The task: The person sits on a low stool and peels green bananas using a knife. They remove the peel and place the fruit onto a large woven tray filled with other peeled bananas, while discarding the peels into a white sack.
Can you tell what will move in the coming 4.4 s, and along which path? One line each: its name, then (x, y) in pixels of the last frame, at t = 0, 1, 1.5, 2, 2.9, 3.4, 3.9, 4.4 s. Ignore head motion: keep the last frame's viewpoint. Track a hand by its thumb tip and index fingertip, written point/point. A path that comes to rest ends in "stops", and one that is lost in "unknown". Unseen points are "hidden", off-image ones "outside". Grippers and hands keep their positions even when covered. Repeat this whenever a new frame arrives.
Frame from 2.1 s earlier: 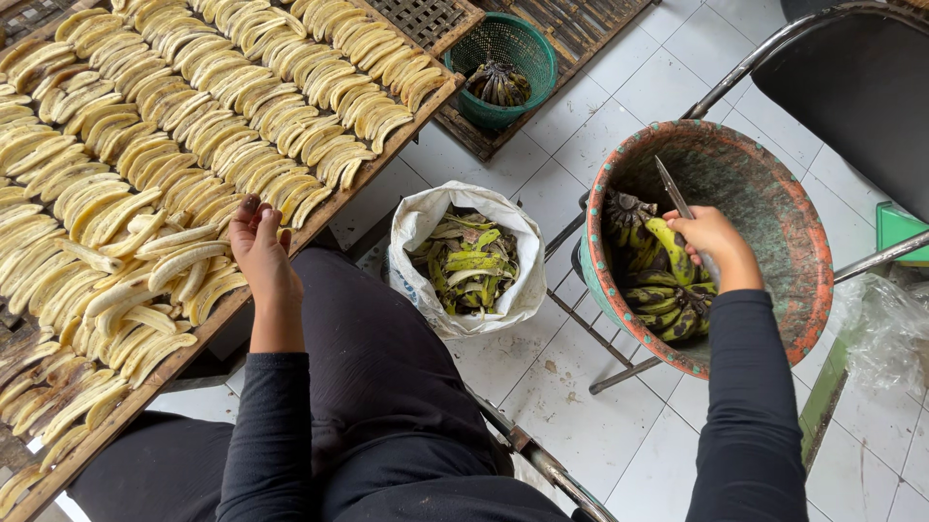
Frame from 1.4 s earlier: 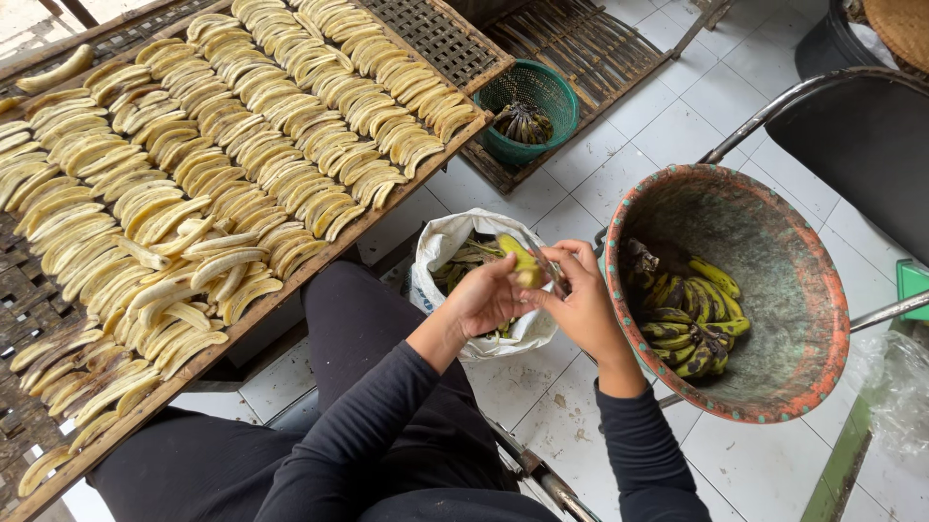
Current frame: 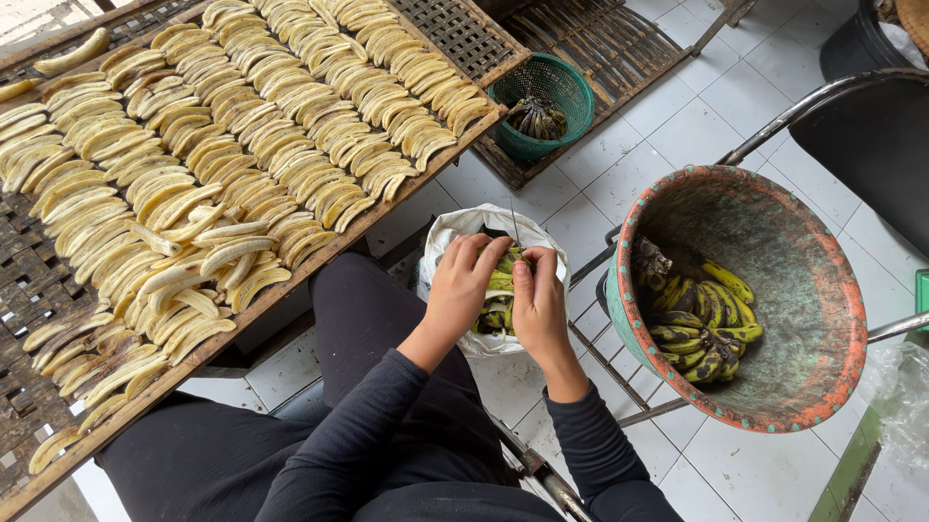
kitchen knife: (518, 246) (501, 260) (506, 256) (547, 269) (504, 271) (563, 248) (477, 272) (443, 295)
green banana: (501, 264) (441, 239) (465, 249) (466, 286) (485, 273) (472, 295) (437, 264) (420, 262)
left hand: (491, 266)/(504, 236) (451, 232)/(446, 227) (471, 256)/(481, 237) (474, 266)/(500, 265) (478, 261)/(514, 292) (479, 300)/(490, 258) (413, 230)/(431, 210) (389, 224)/(404, 206)
right hand: (523, 261)/(522, 257) (512, 284)/(507, 253) (517, 279)/(508, 247) (550, 252)/(550, 224) (510, 270)/(507, 263) (542, 243)/(535, 244) (478, 295)/(473, 264) (457, 324)/(445, 286)

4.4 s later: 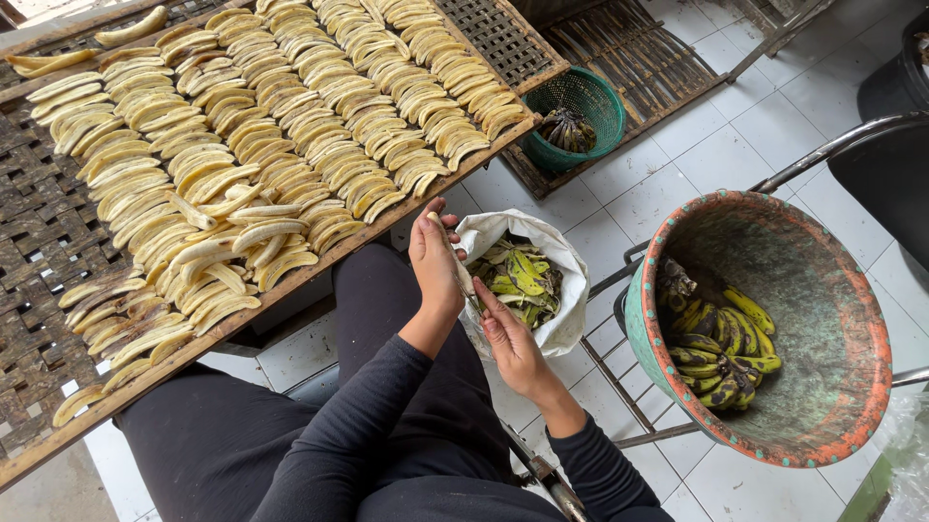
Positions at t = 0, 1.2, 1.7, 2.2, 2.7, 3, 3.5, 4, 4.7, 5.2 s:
kitchen knife: (473, 293) hidden (629, 222) (699, 280) (724, 253) (700, 266) (692, 251) (562, 268) (566, 261) (553, 294)
green banana: (451, 258) (481, 277) (331, 241) hidden hidden hidden hidden hidden hidden hidden
green banana with dark blotches: hidden hidden hidden hidden (709, 300) (726, 327) (634, 247) (544, 261) (545, 265) (464, 216)
bunch of green bananas on a dark stalk: (678, 293) (678, 293) (685, 289) (694, 284) (708, 292) stops
left hand: (426, 217)/(441, 201) (456, 239)/(485, 230) (326, 219)/(328, 222) (223, 197)/(172, 199) (259, 200)/(236, 190) (306, 193)/(290, 181) (583, 272)/(603, 286) (541, 271)/(542, 239) (531, 280)/(553, 249) (460, 216)/(440, 188)
right hand: (485, 322)/(476, 284) (496, 289)/(494, 252) (619, 246)/(644, 226) (668, 303)/(686, 282) (708, 273)/(710, 266) (702, 284)/(705, 292) (642, 278)/(655, 250) (565, 290)/(575, 251) (571, 267)/(561, 264) (562, 267)/(545, 275)

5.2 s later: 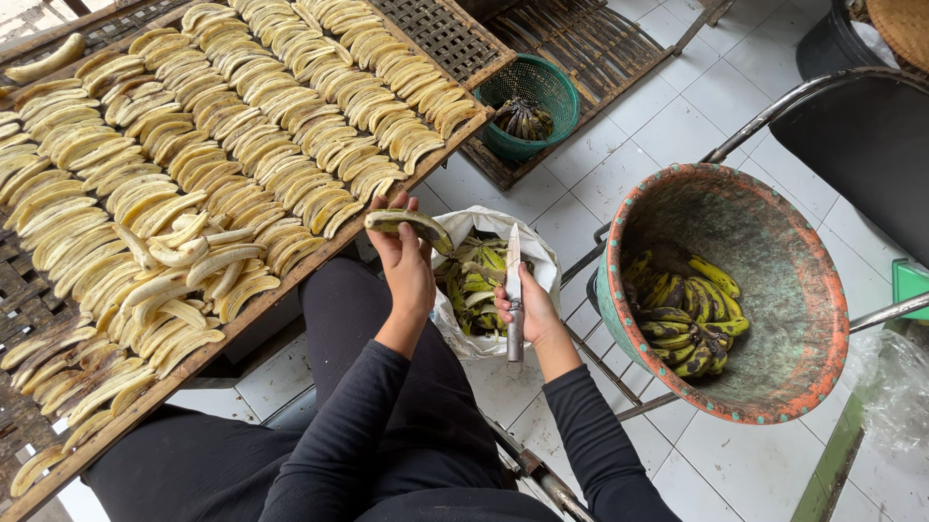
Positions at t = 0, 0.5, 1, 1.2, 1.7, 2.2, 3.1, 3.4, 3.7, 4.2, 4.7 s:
kitchen knife: (514, 290) (484, 275) (519, 250) (503, 267) (503, 279) (503, 276) (517, 266) (517, 273) (546, 257) (509, 248) (518, 251)
green banana with dark blotches: (411, 223) (439, 248) (454, 247) (453, 251) (452, 252) (460, 249) (471, 265) (473, 270) (431, 255) (465, 254) (444, 249)
left hand: (406, 224)/(383, 198) (444, 239)/(436, 231) (461, 245)/(463, 239) (458, 247)/(460, 242) (464, 251)/(463, 248) (472, 258)/(474, 251) (471, 265)/(476, 251) (471, 265)/(463, 247) (422, 250)/(428, 235) (454, 258)/(463, 243) (451, 258)/(456, 244)
right hand: (519, 262)/(503, 272) (479, 293)/(483, 249) (519, 270)/(519, 235) (484, 285)/(498, 252) (484, 277)/(483, 259) (479, 280)/(486, 265) (497, 266)/(493, 263) (500, 268)/(494, 267) (519, 256)/(516, 254) (486, 259)/(487, 265) (495, 262)/(502, 238)

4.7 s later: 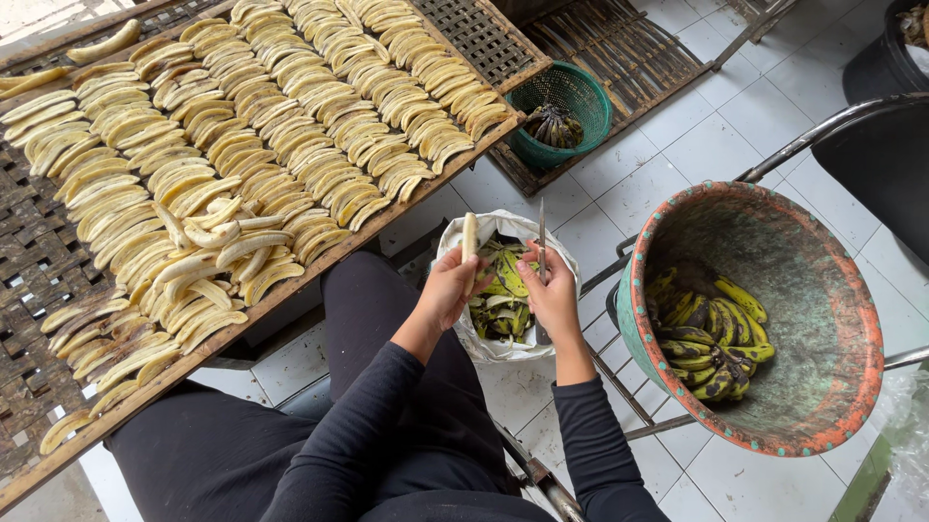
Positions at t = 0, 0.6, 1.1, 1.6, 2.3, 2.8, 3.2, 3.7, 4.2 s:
kitchen knife: (543, 254) (560, 249) (550, 274) (536, 261) (509, 282) (480, 305) (463, 294) (461, 292) hidden
green banana with dark blotches: (469, 246) (483, 254) (467, 233) (427, 256) (425, 256) (434, 257) (438, 256) (439, 262) (478, 284)
left hand: (475, 256)/(481, 242) (474, 253)/(470, 232) (459, 227)/(443, 203) (394, 213)/(404, 197) (387, 215)/(402, 199) (394, 218)/(414, 203) (397, 218)/(411, 195) (402, 223)/(423, 211) (446, 240)/(473, 232)
right hand: (519, 263)/(528, 240) (536, 264)/(538, 255) (529, 275)/(519, 264) (519, 272)/(531, 253) (544, 273)/(552, 258) (493, 324)/(476, 284) (483, 331)/(472, 288) (480, 327)/(470, 285) (489, 312)/(485, 271)

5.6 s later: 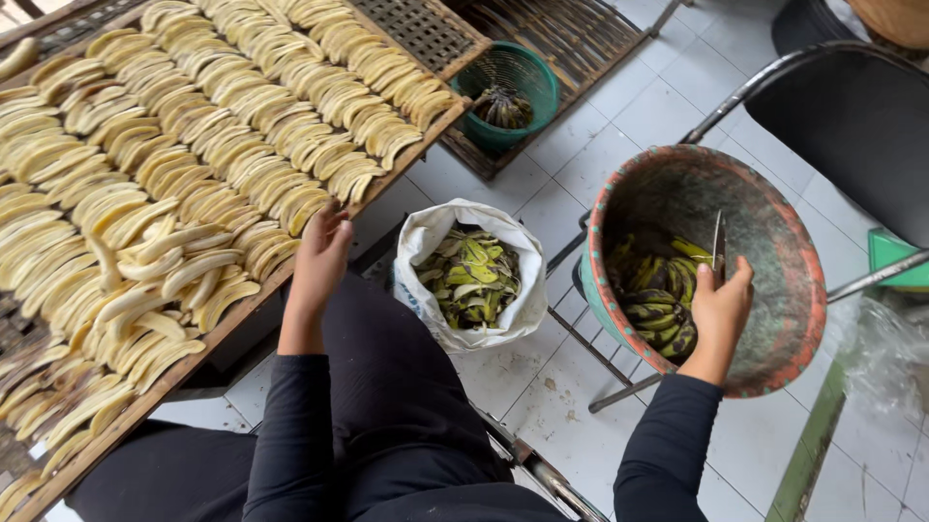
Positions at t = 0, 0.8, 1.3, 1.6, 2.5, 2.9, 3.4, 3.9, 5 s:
kitchen knife: (717, 254) (715, 257) (656, 251) (563, 229) (705, 251) (546, 296) (524, 278) (549, 251) (572, 262)
bunch of green bananas on a dark stalk: (639, 264) (668, 253) (588, 257) (519, 252) (699, 253) (702, 281) stops
green banana: hidden hidden hidden hidden (514, 261) (506, 262) (506, 252) (458, 266) (434, 249)
left hand: (345, 222)/(333, 198) (473, 254)/(457, 215) (568, 299)/(551, 218) (500, 289)/(488, 216) (508, 259)/(509, 242) (508, 256)/(519, 259) (506, 270)/(500, 231) (459, 252)/(475, 249) (406, 235)/(419, 228)
right hand: (705, 264)/(745, 255) (691, 246)/(689, 254) (639, 250)/(625, 254) (542, 245)/(560, 229) (658, 265)/(699, 256) (549, 317)/(559, 264) (533, 287)/(525, 269) (549, 240)/(549, 231) (560, 241)/(550, 240)

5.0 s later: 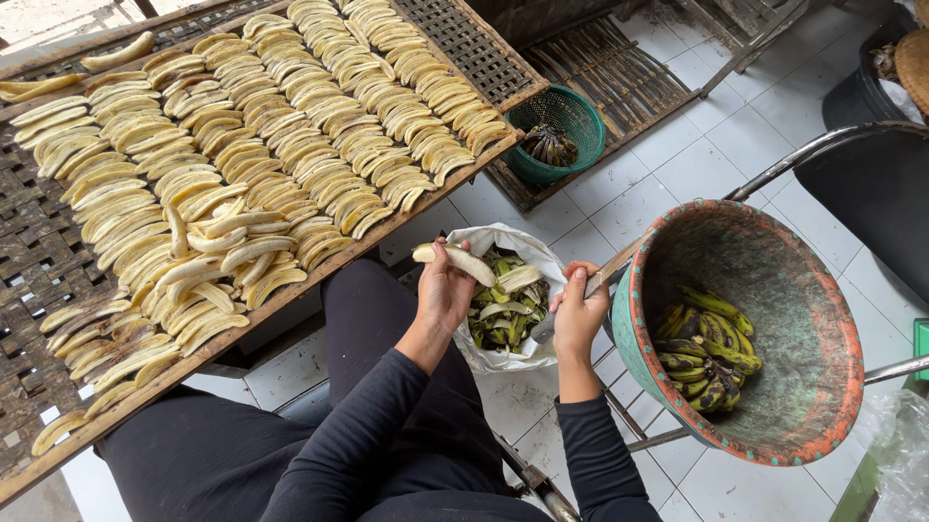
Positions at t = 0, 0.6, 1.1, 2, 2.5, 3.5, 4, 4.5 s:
kitchen knife: (588, 287) (559, 277) (523, 317) (458, 316) (565, 302) (736, 280) (702, 338) (724, 285)
green banana: (456, 260) (486, 292) (458, 261) (430, 272) (480, 298) (257, 215) (265, 162) (265, 162)
left hand: (431, 243)/(444, 237) (504, 280)/(504, 261) (426, 233)/(441, 210) (393, 237)/(412, 219) (451, 253)/(477, 240) (225, 225)/(233, 227) (332, 205)/(345, 201) (349, 205)/(359, 202)
right hand: (578, 266)/(569, 264) (542, 270)/(541, 271) (531, 301)/(516, 271) (469, 342)/(460, 300) (497, 315)/(489, 276) (725, 302)/(758, 292) (691, 368)/(712, 350) (726, 307)/(730, 293)

